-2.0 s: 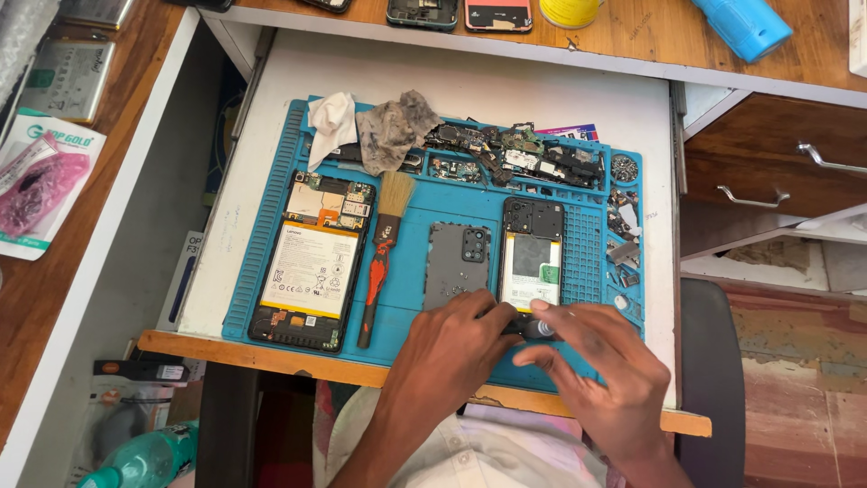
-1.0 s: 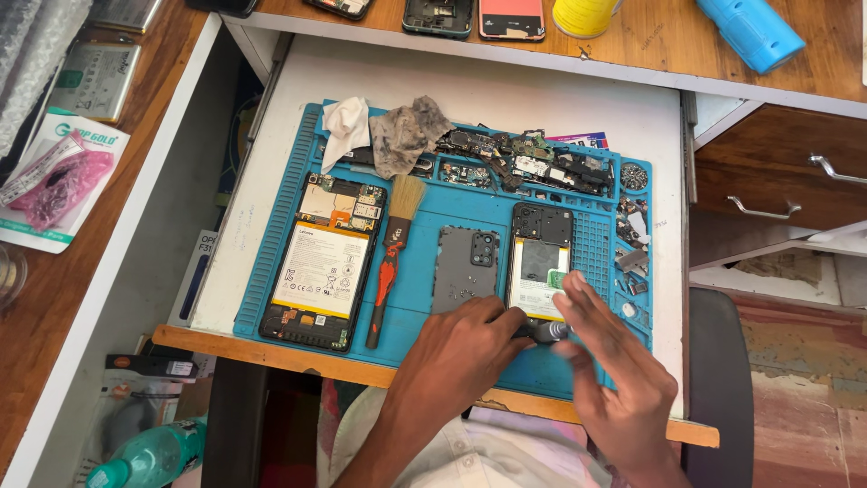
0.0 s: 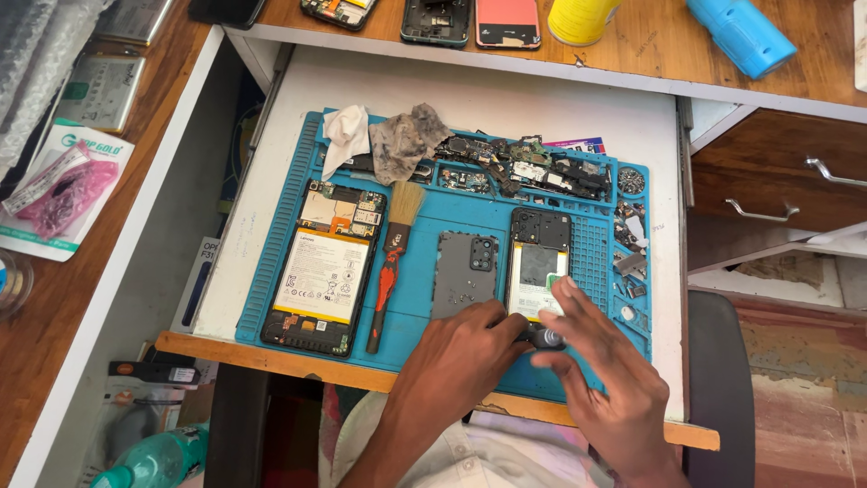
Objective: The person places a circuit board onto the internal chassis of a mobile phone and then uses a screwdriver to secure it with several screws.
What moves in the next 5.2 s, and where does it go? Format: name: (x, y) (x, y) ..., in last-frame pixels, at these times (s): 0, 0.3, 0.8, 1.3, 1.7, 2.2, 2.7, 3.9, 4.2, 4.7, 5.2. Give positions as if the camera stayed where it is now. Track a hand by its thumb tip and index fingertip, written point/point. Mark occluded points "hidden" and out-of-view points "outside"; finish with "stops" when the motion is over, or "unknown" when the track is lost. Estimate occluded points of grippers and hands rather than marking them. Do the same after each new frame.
small grey precision screwdriver: (547, 338) (548, 334) (554, 332) (553, 329) (557, 323) (568, 319) (567, 319) (537, 315) (516, 332) (521, 333) (525, 329)
left hand: (522, 351)/(512, 339) (523, 352)/(511, 340) (526, 353)/(511, 341) (523, 354)/(509, 342) (523, 353)/(508, 342) (517, 343)/(510, 334) (520, 356)/(511, 338) (475, 307)/(462, 292) (490, 344)/(487, 326) (504, 350)/(495, 332) (500, 348)/(497, 337)
right hand: (566, 347)/(548, 309) (562, 347)/(553, 302) (579, 336)/(564, 292) (566, 340)/(566, 289) (554, 337)/(573, 281) (565, 331)/(593, 273) (561, 332)/(585, 274) (530, 331)/(540, 279) (511, 346)/(504, 317) (568, 338)/(524, 306) (546, 337)/(528, 301)

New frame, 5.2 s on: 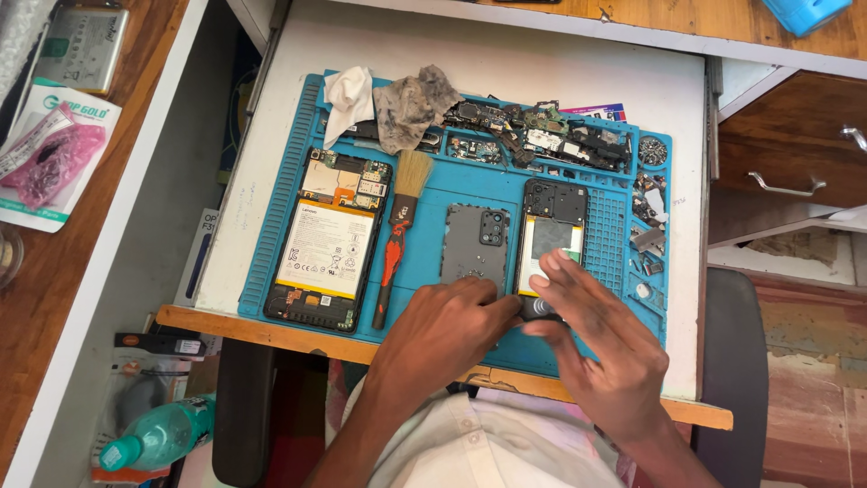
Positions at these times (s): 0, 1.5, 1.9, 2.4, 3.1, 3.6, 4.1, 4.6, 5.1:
small grey precision screwdriver: (536, 308) (542, 303) (558, 304) (584, 276) (562, 265) (568, 267) (544, 278) (539, 283) (541, 285)
left hand: (508, 326)/(505, 315) (512, 324)/(503, 317) (490, 332)/(501, 323) (479, 267)/(457, 277) (496, 281)/(473, 290) (478, 285)/(491, 259) (483, 291)/(497, 267) (459, 270)/(483, 239) (458, 261)/(472, 239)
right hand: (558, 316)/(541, 278) (559, 315)/(550, 264) (565, 309)/(583, 258) (588, 290)/(625, 221) (547, 279)/(567, 213) (571, 278)/(600, 211) (544, 291)/(553, 237) (547, 294)/(546, 248) (566, 298)/(548, 252)

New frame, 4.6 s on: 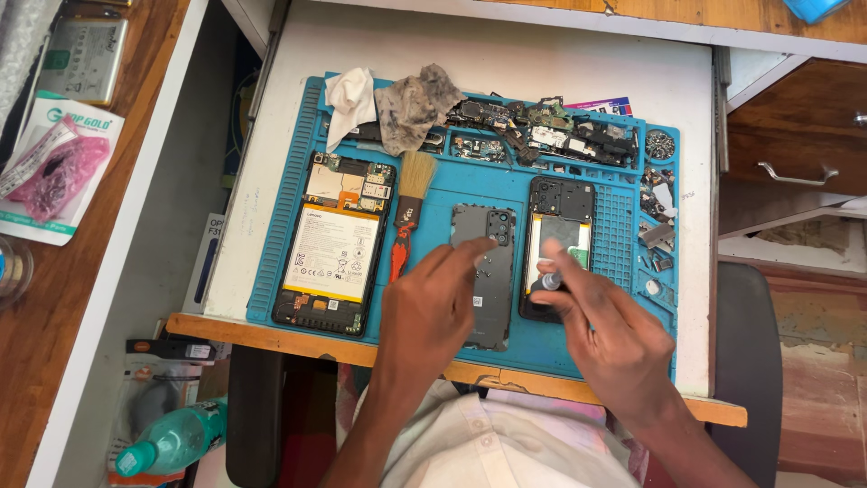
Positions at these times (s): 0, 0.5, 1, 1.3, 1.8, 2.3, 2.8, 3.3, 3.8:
small grey precision screwdriver: (547, 282) (549, 284) (543, 290) (545, 287) (550, 284) (529, 294) (560, 291) (567, 279) (666, 245)
left hand: (466, 271)/(490, 239) (465, 262)/(479, 240) (518, 326)/(514, 298) (520, 324)/(508, 291) (520, 325)/(507, 300) (513, 321)/(505, 305) (513, 314)/(503, 313) (516, 318)/(509, 301) (479, 264)/(465, 265)
right hand: (556, 292)/(553, 247) (575, 296)/(556, 251) (592, 286)/(555, 246) (592, 286)/(559, 241) (557, 301)/(555, 242) (550, 318)/(533, 271) (561, 299)/(582, 247) (564, 292)/(595, 229) (641, 243)/(684, 187)

